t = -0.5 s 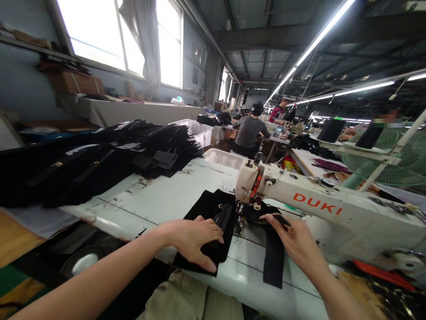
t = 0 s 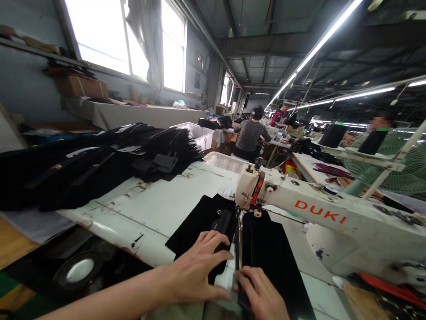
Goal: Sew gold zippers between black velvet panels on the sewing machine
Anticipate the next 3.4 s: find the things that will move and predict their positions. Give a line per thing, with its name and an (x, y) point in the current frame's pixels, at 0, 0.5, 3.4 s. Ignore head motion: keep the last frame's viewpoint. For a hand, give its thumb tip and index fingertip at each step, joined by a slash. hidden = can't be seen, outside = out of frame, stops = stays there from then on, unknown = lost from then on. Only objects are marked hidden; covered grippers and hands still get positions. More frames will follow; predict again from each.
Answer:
black velvet panels with gold zipper: (241, 251) (238, 259) (234, 236)
left hand: (230, 299)/(235, 260) (217, 279)/(226, 284) unknown
right hand: (245, 282)/(236, 272) (242, 305)/(229, 289) (248, 238)/(235, 224)

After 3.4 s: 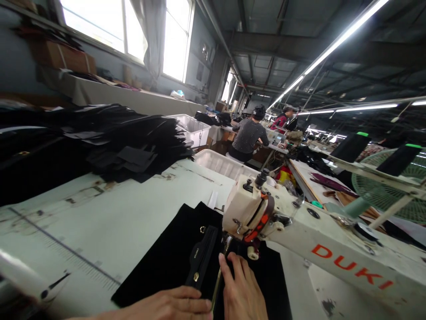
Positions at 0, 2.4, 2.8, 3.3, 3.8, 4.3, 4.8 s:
black velvet panels with gold zipper: (216, 274) (221, 264) (221, 254) (224, 245) (224, 241) (223, 240) (220, 239)
right hand: (235, 279)/(220, 255) (238, 299)/(217, 274) (241, 282)/(223, 256) (241, 281)/(222, 261) (240, 280)/(224, 253) (243, 275)/(226, 253) (249, 283)/(241, 263)

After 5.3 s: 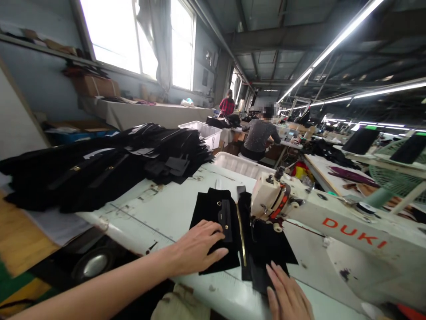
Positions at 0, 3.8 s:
black velvet panels with gold zipper: (241, 236) (196, 269)
left hand: (225, 252)/(231, 236) (153, 239)/(160, 242)
right hand: (266, 288)/(266, 265) (218, 251)/(223, 268)

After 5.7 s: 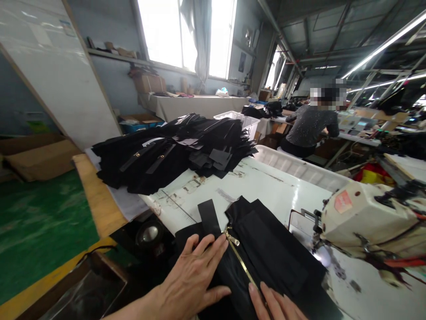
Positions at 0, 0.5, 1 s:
black velvet panels with gold zipper: (245, 268) (246, 271) (247, 282)
left hand: (226, 290)/(230, 243) (223, 309)/(234, 251) (226, 297)/(237, 258)

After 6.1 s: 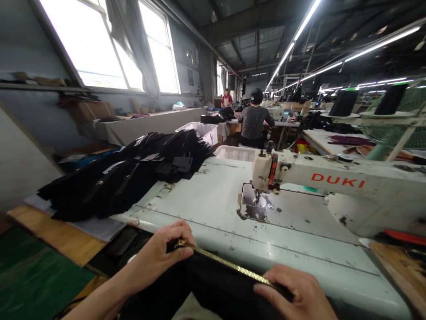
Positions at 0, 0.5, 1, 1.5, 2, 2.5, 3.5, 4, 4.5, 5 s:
black velvet panels with gold zipper: (220, 283) (221, 264) (229, 215) (235, 205) (240, 210) (244, 215) (238, 213) (243, 216) (237, 219) (239, 222)
left hand: (195, 245)/(190, 251) (202, 223)/(197, 228) (224, 179)/(221, 179) (215, 179)/(209, 183) (215, 193)/(208, 195) (220, 206)/(210, 208) (204, 212)/(196, 215) unknown
right hand: (254, 283)/(266, 297) (268, 257)/(269, 273) (255, 218)/(253, 233) (278, 202)/(274, 208) (272, 196)/(281, 208) (272, 199)/(285, 192) (283, 213)/(271, 211) (255, 197)/(259, 202) (256, 200)/(255, 204) (262, 197)/(258, 202)

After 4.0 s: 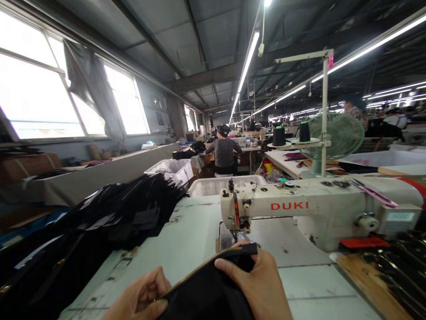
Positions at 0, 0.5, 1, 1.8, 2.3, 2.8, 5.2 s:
black velvet panels with gold zipper: (208, 292) (205, 294) (207, 300) (202, 312) outside outside (217, 301)
right hand: (218, 259)/(225, 262) (218, 265)/(222, 267) (221, 262)/(222, 264) (223, 277)/(221, 276) unknown

